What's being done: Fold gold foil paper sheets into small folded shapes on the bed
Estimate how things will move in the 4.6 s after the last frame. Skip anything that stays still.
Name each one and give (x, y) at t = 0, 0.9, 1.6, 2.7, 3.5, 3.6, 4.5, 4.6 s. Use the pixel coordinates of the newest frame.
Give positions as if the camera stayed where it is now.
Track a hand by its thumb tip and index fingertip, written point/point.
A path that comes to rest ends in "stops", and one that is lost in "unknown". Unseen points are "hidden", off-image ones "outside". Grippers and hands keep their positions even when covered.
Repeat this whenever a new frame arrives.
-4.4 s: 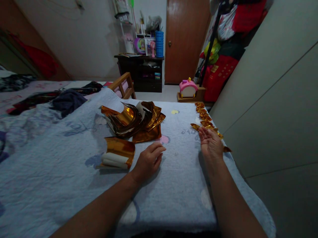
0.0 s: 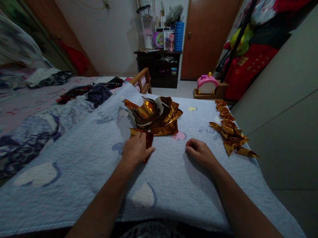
gold foil sheet with white back: (144, 141) (141, 140) (143, 137) (188, 142) (185, 146) (181, 144) (184, 154) (184, 155)
left hand: (153, 147)/(145, 139) (142, 149)/(146, 147) (145, 145)/(147, 148) (184, 142)/(181, 137) (186, 144)/(185, 140) (183, 141)/(181, 135) (178, 150)/(182, 146) (177, 150)/(182, 146)
right hand: (187, 148)/(187, 150) (187, 149)/(187, 150) (187, 149)/(187, 151) (190, 144)/(186, 142) (189, 147)/(185, 145) (188, 150)/(184, 142) (190, 156)/(186, 151) (190, 157)/(186, 151)

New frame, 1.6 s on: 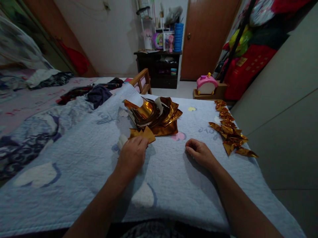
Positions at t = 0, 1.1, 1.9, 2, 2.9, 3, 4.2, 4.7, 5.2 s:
gold foil sheet with white back: (143, 138) (187, 142) (184, 146) (181, 144) (183, 154) stops
left hand: (145, 145)/(147, 148) (184, 142)/(181, 137) (186, 144)/(185, 140) (182, 141)/(181, 135) (177, 150)/(182, 146) (177, 150)/(181, 146) (176, 149)/(181, 139) (173, 146)/(179, 143) (179, 147)/(179, 144)
right hand: (187, 149)/(187, 151) (190, 144)/(185, 142) (189, 147)/(185, 145) (188, 151)/(183, 142) (189, 156)/(186, 151) (189, 157)/(186, 151) (188, 151)/(189, 156) (188, 150)/(189, 153) (187, 148)/(188, 150)

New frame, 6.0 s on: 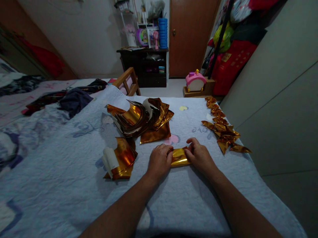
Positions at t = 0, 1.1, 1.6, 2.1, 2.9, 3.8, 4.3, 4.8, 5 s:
left hand: (170, 152)/(174, 151) (169, 153)/(173, 149) (168, 154)/(173, 151) (176, 155)/(175, 153) (172, 155)/(173, 155) (171, 152)/(171, 158) (170, 154)/(170, 158) stops
right hand: (186, 150)/(185, 145) (186, 151)/(186, 150) (185, 150)/(187, 149) (185, 150)/(187, 149) (185, 151)/(184, 152) stops

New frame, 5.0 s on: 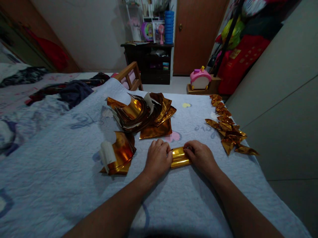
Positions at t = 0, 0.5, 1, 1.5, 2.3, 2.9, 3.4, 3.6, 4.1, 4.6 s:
left hand: (169, 151)/(169, 154) (172, 152)/(175, 154) (177, 159)/(175, 154) (177, 164)/(175, 154) (177, 169)/(175, 154) (176, 169)/(176, 155) (178, 174)/(174, 160) (177, 172)/(174, 163) (175, 164)/(176, 167) (177, 164)/(177, 168)
right hand: (187, 150)/(184, 149) (187, 149)/(184, 149) (185, 150)/(184, 150) (178, 158)/(183, 151) (182, 163)/(184, 149) (194, 161)/(183, 143) (194, 155)/(188, 148) (186, 164)/(186, 162) (182, 164)/(182, 164) (179, 163)/(178, 165)

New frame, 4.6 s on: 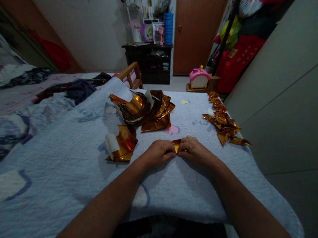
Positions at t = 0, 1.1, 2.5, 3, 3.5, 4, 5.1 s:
left hand: (175, 154)/(175, 157) (171, 151)/(172, 155) (172, 149)/(173, 151) (171, 147)/(172, 149) stops
right hand: (177, 153)/(176, 155) (187, 154)/(186, 150) (184, 147)/(182, 151) (184, 145)/(182, 148) stops

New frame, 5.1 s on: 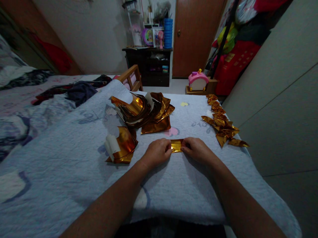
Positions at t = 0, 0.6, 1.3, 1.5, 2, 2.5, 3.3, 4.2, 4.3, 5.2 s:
right hand: (183, 147)/(183, 150) (183, 147)/(183, 150) (183, 147)/(183, 149) (183, 147)/(182, 150) (174, 147)/(180, 147) (178, 149)/(184, 144) (189, 144)/(191, 145) (177, 148)/(178, 148) (176, 148)/(177, 146) (181, 149)/(178, 135)

